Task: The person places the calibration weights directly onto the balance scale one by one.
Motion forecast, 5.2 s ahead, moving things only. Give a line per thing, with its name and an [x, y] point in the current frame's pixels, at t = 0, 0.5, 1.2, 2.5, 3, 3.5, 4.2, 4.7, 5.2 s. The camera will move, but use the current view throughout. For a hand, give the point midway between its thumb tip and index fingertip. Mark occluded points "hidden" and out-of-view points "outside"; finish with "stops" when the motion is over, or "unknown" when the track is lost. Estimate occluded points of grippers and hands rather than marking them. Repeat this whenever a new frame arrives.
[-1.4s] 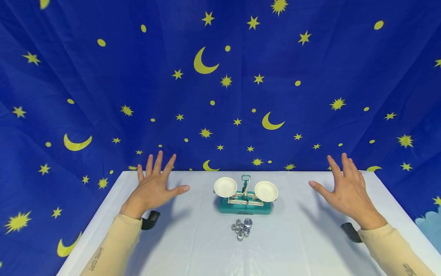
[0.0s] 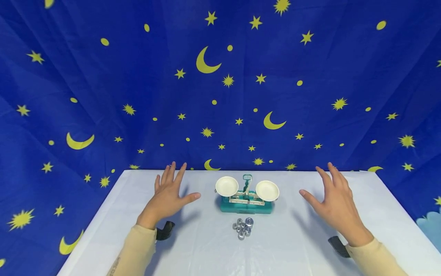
right hand: [309, 180] [301, 185] [286, 195] [256, 216] [254, 219] [249, 227] [246, 232] stops

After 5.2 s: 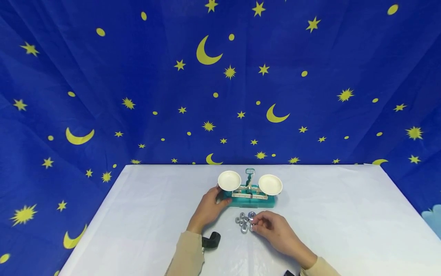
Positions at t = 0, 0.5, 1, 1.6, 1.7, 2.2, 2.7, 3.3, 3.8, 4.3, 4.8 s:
small silver calibration weight: [252, 226] [254, 226] [258, 222] [260, 216] [261, 213] [264, 203] [266, 193] [267, 185] [268, 180] stops
right hand: [251, 226] [252, 224] [255, 222] [260, 215] [260, 213] [263, 203] [265, 193] [267, 183] [268, 179] stops

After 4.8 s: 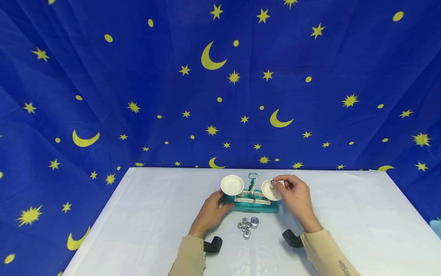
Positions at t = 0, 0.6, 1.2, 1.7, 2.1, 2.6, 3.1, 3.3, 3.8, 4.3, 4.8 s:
right hand: [273, 182] [272, 183] [272, 182] [263, 189] [257, 195] [251, 204] [247, 212] [245, 217] [243, 222] [242, 227] [241, 233]

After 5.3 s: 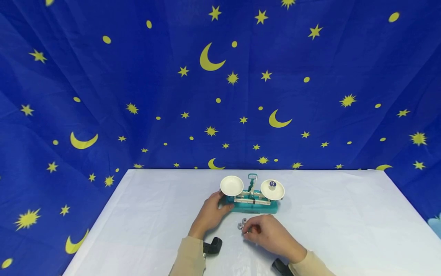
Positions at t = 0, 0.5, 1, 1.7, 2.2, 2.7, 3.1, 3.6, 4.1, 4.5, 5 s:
small silver calibration weight: [246, 236] [247, 236] [247, 235] [248, 231] [249, 227] [252, 222] [254, 219] [257, 214] [262, 207] [265, 203] [270, 198]
right hand: [242, 236] [245, 235] [245, 235] [246, 230] [248, 226] [250, 222] [253, 218] [257, 213] [260, 207] [264, 202] [270, 196]

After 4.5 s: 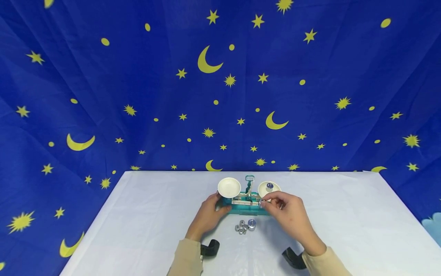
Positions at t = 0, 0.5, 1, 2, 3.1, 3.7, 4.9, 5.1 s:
small silver calibration weight: [263, 204] [267, 199] [271, 195] [273, 193] stops
right hand: [261, 204] [267, 197] [270, 194] [273, 192] [275, 191] [275, 190] [271, 191] [269, 192]

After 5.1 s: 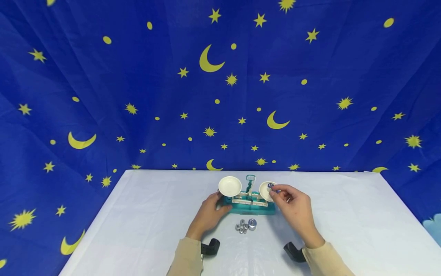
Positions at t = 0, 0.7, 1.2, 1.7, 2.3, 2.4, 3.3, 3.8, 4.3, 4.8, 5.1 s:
right hand: [270, 192] [260, 199] [251, 207] [246, 215] [243, 223] [242, 223] [242, 227] stops

